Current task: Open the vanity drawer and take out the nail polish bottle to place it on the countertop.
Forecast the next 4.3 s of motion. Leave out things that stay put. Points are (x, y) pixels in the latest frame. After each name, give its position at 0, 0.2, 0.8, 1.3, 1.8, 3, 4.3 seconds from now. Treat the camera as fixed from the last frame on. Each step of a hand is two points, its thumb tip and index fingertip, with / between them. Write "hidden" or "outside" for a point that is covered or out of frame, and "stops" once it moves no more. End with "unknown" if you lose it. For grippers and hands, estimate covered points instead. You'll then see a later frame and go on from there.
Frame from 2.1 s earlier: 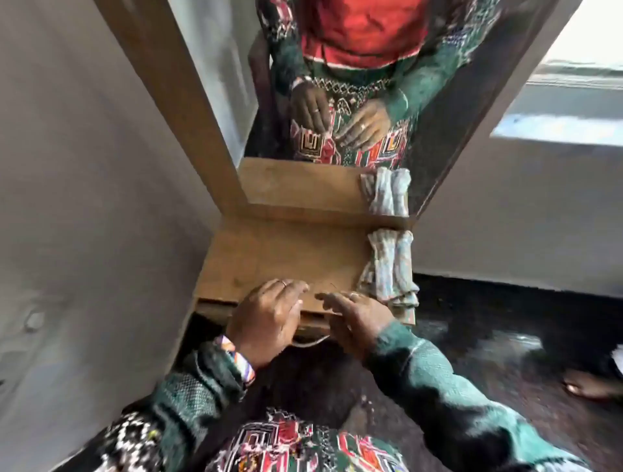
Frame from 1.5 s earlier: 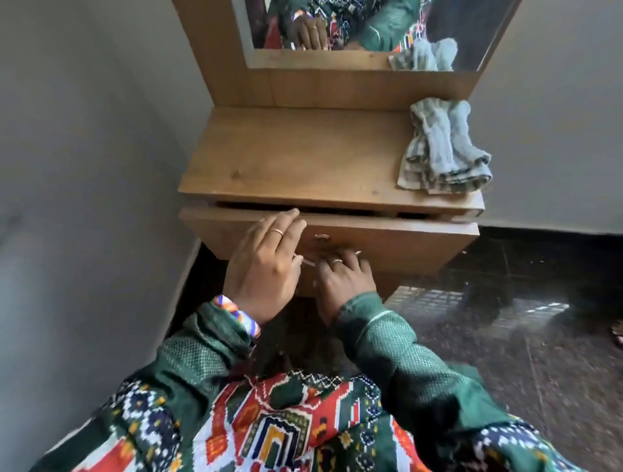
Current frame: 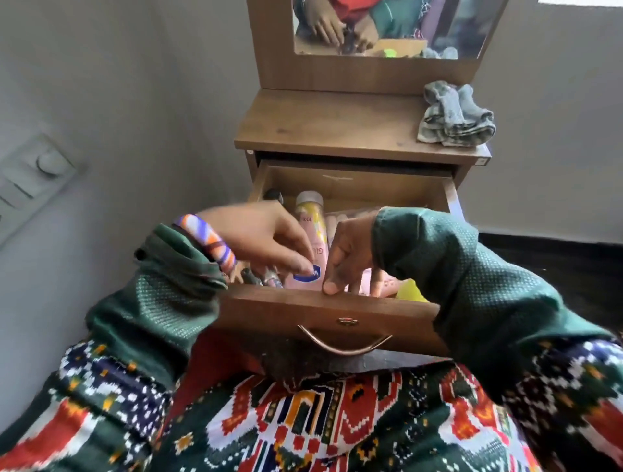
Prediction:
green nail polish bottle: hidden (262, 225) (265, 200) (268, 70) (274, 79) (273, 59) (273, 59)
orange nail polish bottle: hidden (279, 225) (285, 201) (291, 78) (285, 76) (284, 59) (284, 59)
glitter nail polish bottle with black cap: hidden hidden hidden (270, 217) (270, 217) hidden (269, 78)
clear shimmer nail polish bottle with black cap: (274, 199) (274, 199) (274, 199) (274, 199) (274, 199) hidden (279, 77)
left hand: (310, 273)/(312, 273) (265, 200)/(261, 192) (269, 180)/(271, 177) (268, 47)/(270, 42) (275, 50)/(271, 38) (266, 203)/(265, 189) (268, 74)/(266, 58)
right hand: (328, 290)/(324, 289) (301, 218)/(291, 212) (285, 174)/(282, 174) (292, 50)/(291, 57) (286, 52)/(284, 48) (272, 198)/(262, 179) (284, 74)/(280, 60)

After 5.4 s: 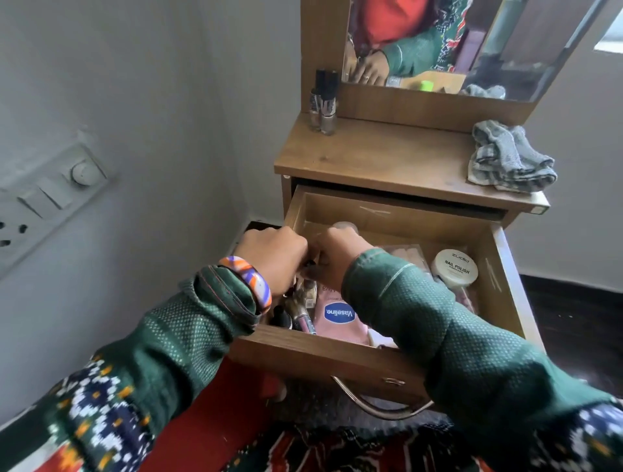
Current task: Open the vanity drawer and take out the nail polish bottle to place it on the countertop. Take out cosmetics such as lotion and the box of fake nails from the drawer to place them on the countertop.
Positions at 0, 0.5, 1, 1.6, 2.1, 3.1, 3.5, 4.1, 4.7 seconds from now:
dark nail polish bottle with white cap: hidden (300, 231) (314, 118) (312, 113) stops
beige nail polish bottle with black cap: (309, 292) (321, 235) (331, 123) (325, 126) stops
black nail polish bottle with white label: (280, 317) (280, 317) (280, 317) (280, 317) (280, 317) (273, 184) (290, 134) (295, 138) (295, 132)
clear nail polish bottle with shiny cap: (300, 314) (300, 314) (300, 314) (300, 314) (300, 314) (323, 222) (320, 128) (313, 139) (313, 138)
left hand: (290, 260)/(292, 254) (301, 214)/(311, 210) (311, 93)/(321, 90) (306, 100)/(311, 83) (309, 302)/(300, 286) (277, 153)/(281, 154) (294, 104)/(298, 99) (296, 109)/(300, 91) (342, 260)/(334, 256)
right hand: (304, 265)/(304, 255) (326, 199)/(322, 209) (333, 86)/(334, 91) (331, 89)/(334, 80) (305, 290)/(304, 276) (306, 231)/(311, 228) (314, 136)/(311, 121) (305, 137)/(306, 109) (353, 282)/(368, 256)

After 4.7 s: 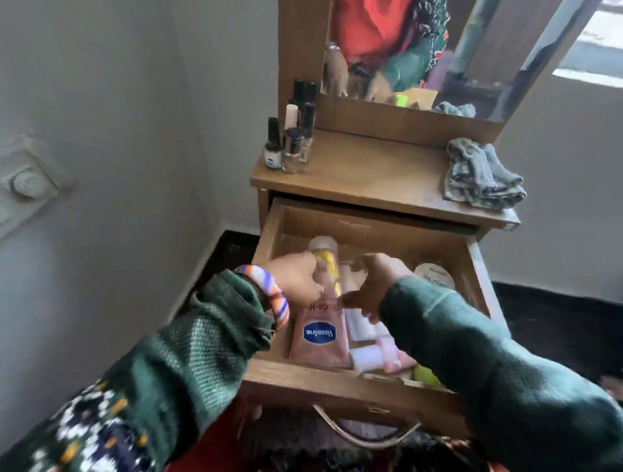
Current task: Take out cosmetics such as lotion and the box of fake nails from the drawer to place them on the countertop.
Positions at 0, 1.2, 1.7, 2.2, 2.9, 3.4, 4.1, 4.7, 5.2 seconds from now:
pink Vaseline lotion tube: (321, 307) (358, 160) (334, 159) (329, 148) stops
clear box of fake nails: (362, 311) (362, 311) (362, 311) (362, 311) (384, 302) (400, 277) (412, 146) (395, 148) (412, 160)
left hand: (323, 280)/(314, 275) (336, 187)/(336, 157) (333, 212)/(340, 177) (382, 273)/(369, 258) (379, 314)/(353, 309) (375, 293)/(372, 291) (377, 185)/(355, 129) (359, 222)/(360, 179) (432, 319)/(440, 302)
right hand: (334, 302)/(348, 274) (364, 162)/(377, 157) (341, 158)/(348, 160) (398, 175)/(403, 168) (412, 303)/(414, 300) (432, 295)/(423, 291) (427, 159)/(433, 163) (414, 158)/(425, 161) (443, 222)/(435, 213)

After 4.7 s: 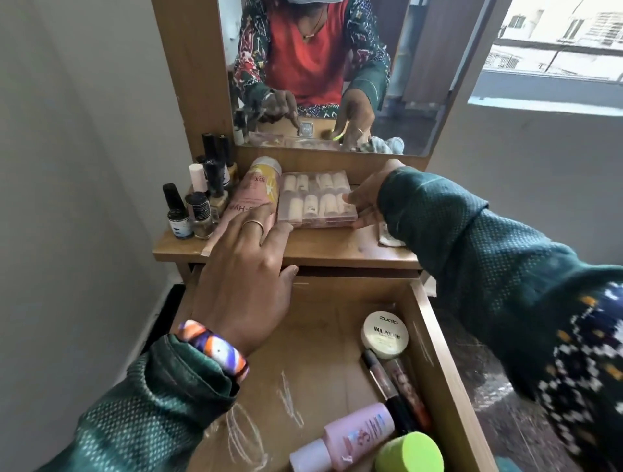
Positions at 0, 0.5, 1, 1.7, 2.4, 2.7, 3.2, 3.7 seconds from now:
clear box of fake nails: (316, 199) (330, 213) stops
peach lip gloss with black cap: (379, 376) (379, 376) (372, 367) (364, 356) (330, 348) (331, 342) (359, 182) (356, 179)
pink lip balm with red base: (409, 392) (409, 392) hidden hidden (382, 348) (382, 331) (390, 175) (377, 173)
left hand: (285, 288)/(280, 240) (376, 402)/(386, 373) (383, 354)/(368, 345) (362, 354)/(356, 344) (331, 348)/(332, 346) (329, 335)/(330, 332) (361, 177)/(361, 169) (360, 163)/(361, 153)
right hand: (343, 204)/(353, 207) (377, 275)/(370, 263) (403, 369)/(394, 346) (401, 379)/(385, 346) (380, 346)/(383, 322) (383, 326)/(382, 301) (389, 159)/(384, 146) (381, 160)/(370, 153)

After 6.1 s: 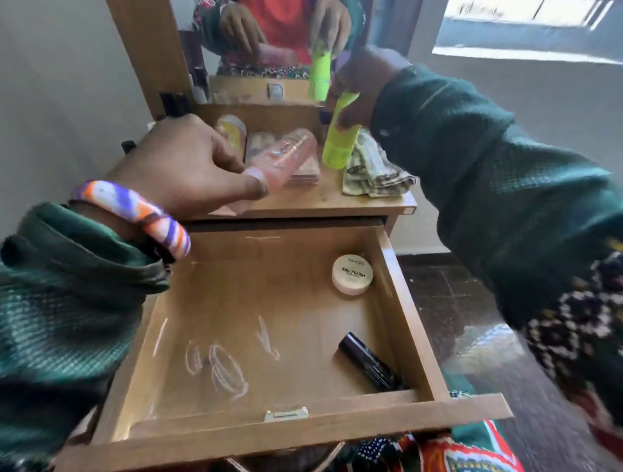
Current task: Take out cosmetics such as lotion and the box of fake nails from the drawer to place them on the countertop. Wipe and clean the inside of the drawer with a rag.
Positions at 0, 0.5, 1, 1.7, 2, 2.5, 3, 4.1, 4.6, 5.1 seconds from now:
small pink bottle with pale cap: (277, 164) (255, 136) (267, 137) stops
round white jar of nail polish wipes: (351, 274) (351, 274) (351, 274) (351, 274) (344, 277) (332, 252) (296, 147) (298, 152) stops
black cosmetic tube: (369, 362) (369, 362) (369, 362) (369, 362) (373, 361) (301, 319) (232, 176) (253, 122) (254, 115) (239, 124)
gray checked rag: (375, 170) (375, 170) (375, 170) (375, 170) (375, 170) (375, 170) (375, 170) (375, 170) (381, 151) (289, 256)
left hand: (282, 181)/(264, 194) (253, 138)/(234, 144) (286, 113)/(250, 140) (342, 272)/(330, 265) (351, 342)/(360, 321) (277, 323)/(289, 306) (238, 189)/(231, 170) (252, 127)/(238, 122) (265, 108)/(245, 126) (291, 205)/(309, 223)

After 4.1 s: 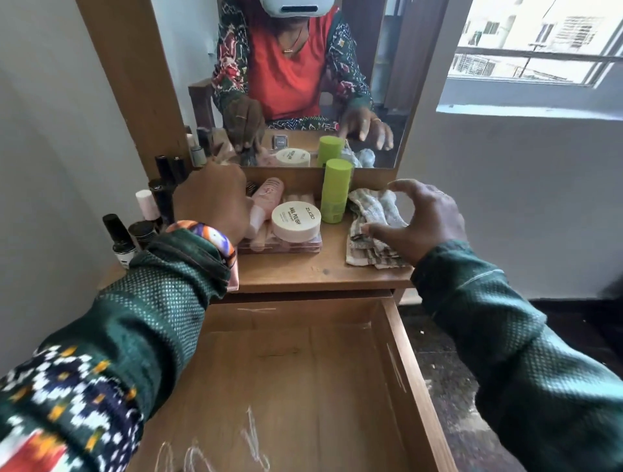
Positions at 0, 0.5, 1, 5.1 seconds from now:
black cosmetic tube: (249, 191) (250, 188) (239, 198) (239, 198)
gray checked rag: (376, 227) (390, 226) (269, 414) (367, 366)
left hand: (248, 195)/(234, 188) (261, 180)/(240, 194) (283, 306)/(305, 321) (151, 353)/(132, 362)
right hand: (361, 222)/(386, 181) (388, 227)/(391, 195) (254, 464)/(272, 317) (332, 336)/(340, 328)

